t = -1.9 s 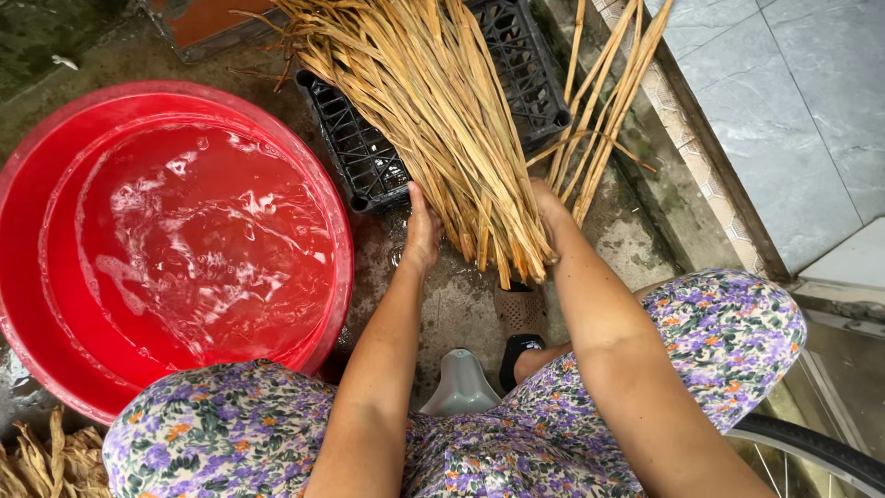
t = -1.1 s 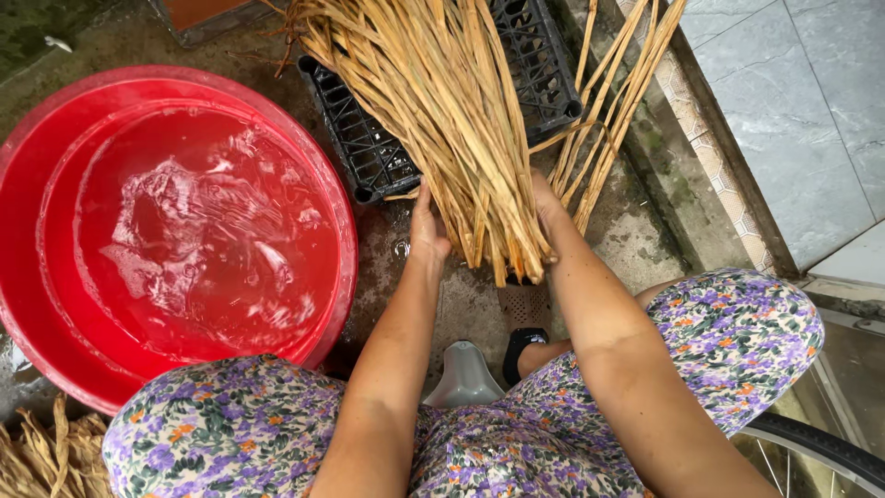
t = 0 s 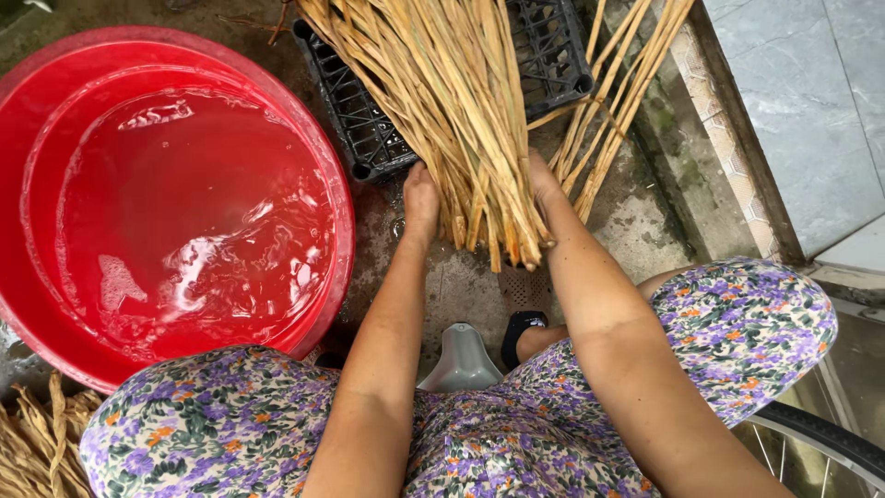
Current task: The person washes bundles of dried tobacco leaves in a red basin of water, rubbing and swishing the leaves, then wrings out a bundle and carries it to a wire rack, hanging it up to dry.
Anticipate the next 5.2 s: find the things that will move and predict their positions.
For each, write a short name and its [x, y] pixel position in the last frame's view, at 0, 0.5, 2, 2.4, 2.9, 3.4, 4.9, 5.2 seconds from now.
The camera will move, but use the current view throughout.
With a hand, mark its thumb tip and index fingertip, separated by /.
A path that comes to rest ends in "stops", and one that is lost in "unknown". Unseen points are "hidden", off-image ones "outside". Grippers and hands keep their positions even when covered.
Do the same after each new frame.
large bundle of dried leaves: [449, 97] [449, 97] [431, 91] [431, 91] [431, 91] [414, 66] [424, 62] [445, 78]
left hand: [426, 159]/[438, 157] [414, 151]/[437, 150] [393, 152]/[395, 157] [412, 141]/[409, 132] [445, 114]/[439, 105] [467, 114]/[445, 74] [465, 110]/[452, 106] [453, 130]/[450, 123]
right hand: [502, 136]/[489, 145] [482, 144]/[479, 146] [533, 103]/[523, 104] [514, 93]/[512, 99] [457, 105]/[451, 100] [438, 109]/[438, 117] [471, 71]/[465, 72] [424, 188]/[396, 171]

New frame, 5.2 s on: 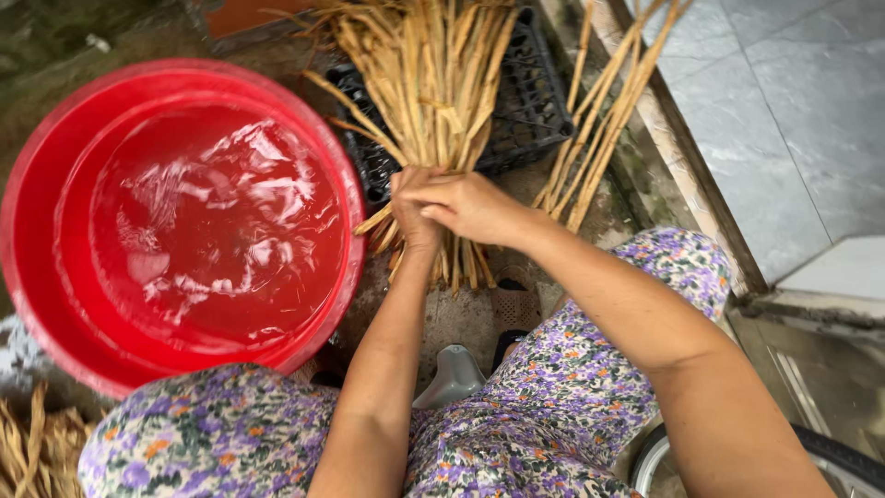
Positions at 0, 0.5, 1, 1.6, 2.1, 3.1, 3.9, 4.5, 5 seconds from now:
large bundle of dried leaves: [436, 125] [420, 122] [420, 127] [421, 128] [430, 130] [430, 130] [429, 134] [427, 122] [414, 108]
left hand: [442, 179]/[440, 173] [435, 181]/[426, 175] [434, 185]/[426, 181] [439, 186]/[434, 180] [447, 187]/[444, 179] [448, 200]/[444, 180] [442, 195]/[427, 178] [447, 189]/[429, 173] [444, 174]/[431, 168]
right hand: [415, 214]/[393, 199] [441, 142]/[448, 150] [430, 160]/[442, 174] [436, 159]/[447, 165] [442, 203]/[457, 211] [446, 182]/[457, 185] [456, 177]/[454, 172] [448, 165]/[450, 170] [453, 165]/[447, 161]

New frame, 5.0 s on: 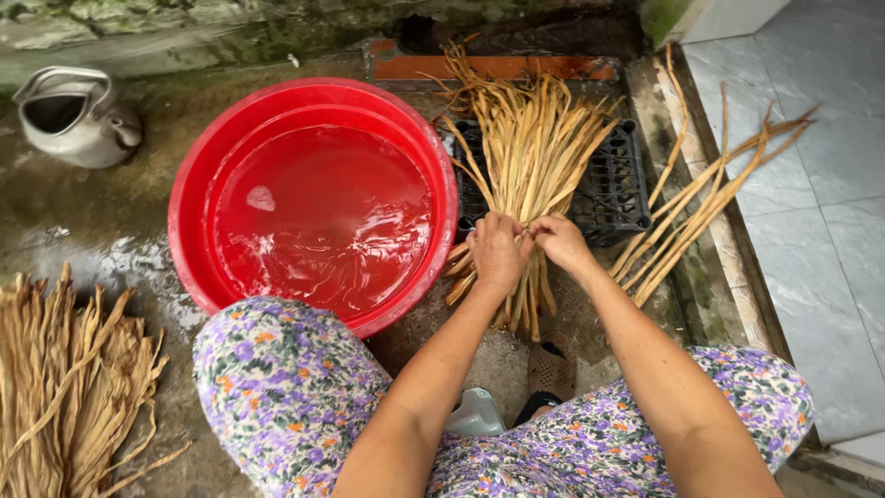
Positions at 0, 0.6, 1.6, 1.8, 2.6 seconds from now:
large bundle of dried leaves: [526, 177] [530, 179] [511, 180] [515, 177] [546, 135]
left hand: [528, 241]/[518, 233] [533, 232]/[522, 221] [505, 224]/[490, 222] [505, 173]/[503, 176] [528, 105]/[529, 114]
right hand: [537, 236]/[531, 232] [545, 240]/[540, 232] [524, 257]/[526, 201] [531, 219]/[527, 189] [628, 140]/[625, 106]

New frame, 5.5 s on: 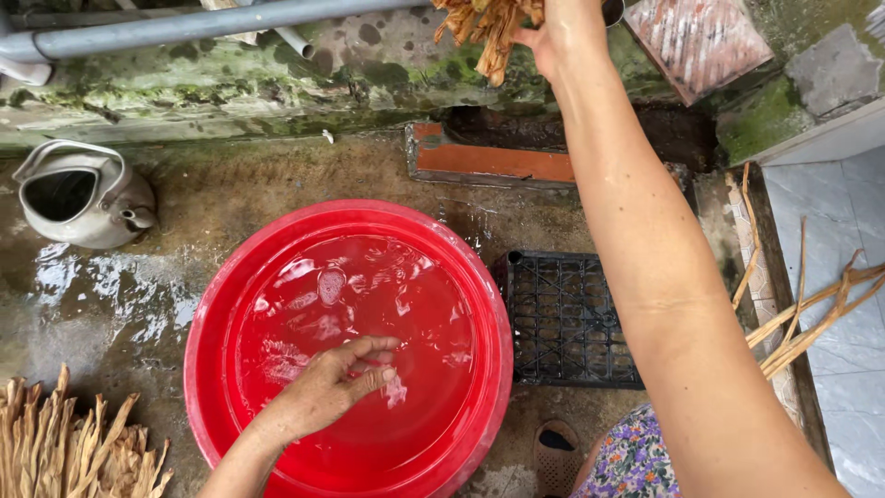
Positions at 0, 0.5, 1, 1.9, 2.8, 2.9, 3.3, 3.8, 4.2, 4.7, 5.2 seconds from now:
small bunch of long dried strands: [795, 325] [795, 325] [795, 325] [795, 325] [795, 325] [785, 378] [764, 343] [812, 378] [817, 299] [341, 369] [263, 392]
left hand: [390, 376]/[395, 347] [380, 370]/[384, 339] [382, 344]/[386, 316] [389, 317]/[380, 286] [314, 356]/[312, 331] [308, 361]/[306, 334] [299, 380]/[287, 352] [362, 361]/[348, 329] [438, 365]/[432, 320] [395, 425]/[405, 365] [326, 391]/[368, 344]

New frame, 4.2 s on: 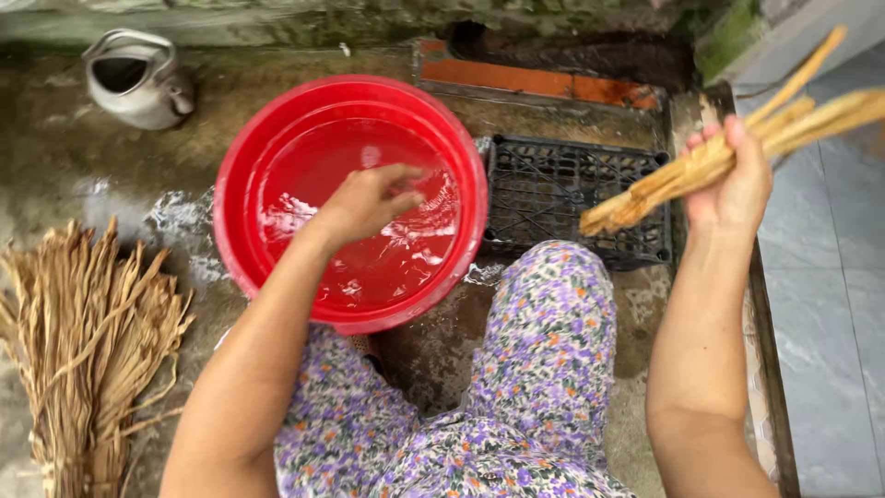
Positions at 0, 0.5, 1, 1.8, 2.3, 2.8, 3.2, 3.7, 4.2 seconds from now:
small bunch of long dried strands: [740, 149] [335, 158] [272, 177] [166, 159] outside outside outside outside outside
left hand: [420, 199]/[418, 172] [378, 212]/[391, 189] [326, 203]/[364, 198] [170, 143]/[196, 147] outside outside outside outside outside
right hand: [732, 126]/[725, 124] [326, 177]/[335, 169] [348, 212]/[344, 196] [359, 176]/[340, 133] [379, 115]/[373, 79] [390, 145]/[383, 117] [402, 166]/[393, 140] [415, 177]/[404, 152] [423, 183]/[412, 158]

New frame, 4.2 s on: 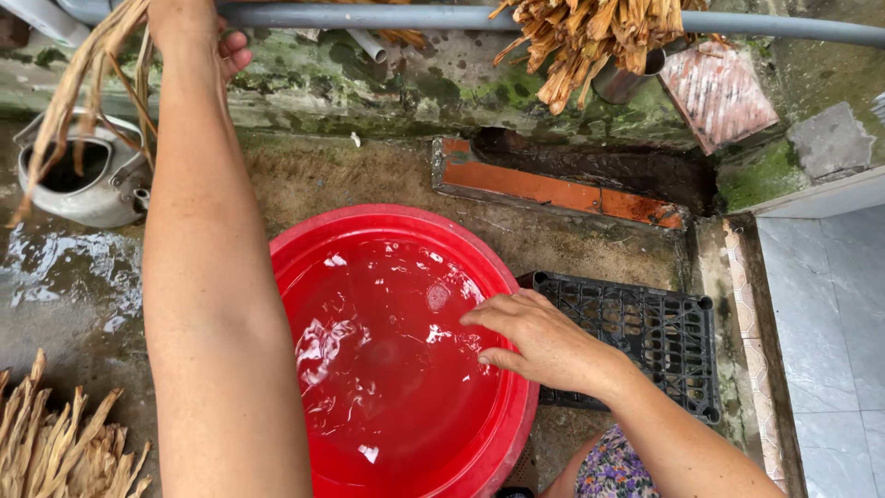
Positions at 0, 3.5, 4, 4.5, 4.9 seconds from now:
left hand: outside/[209, 0] [268, 341]/[269, 322] [298, 319]/[304, 320] [385, 318]/[405, 307] [345, 303]/[335, 300]

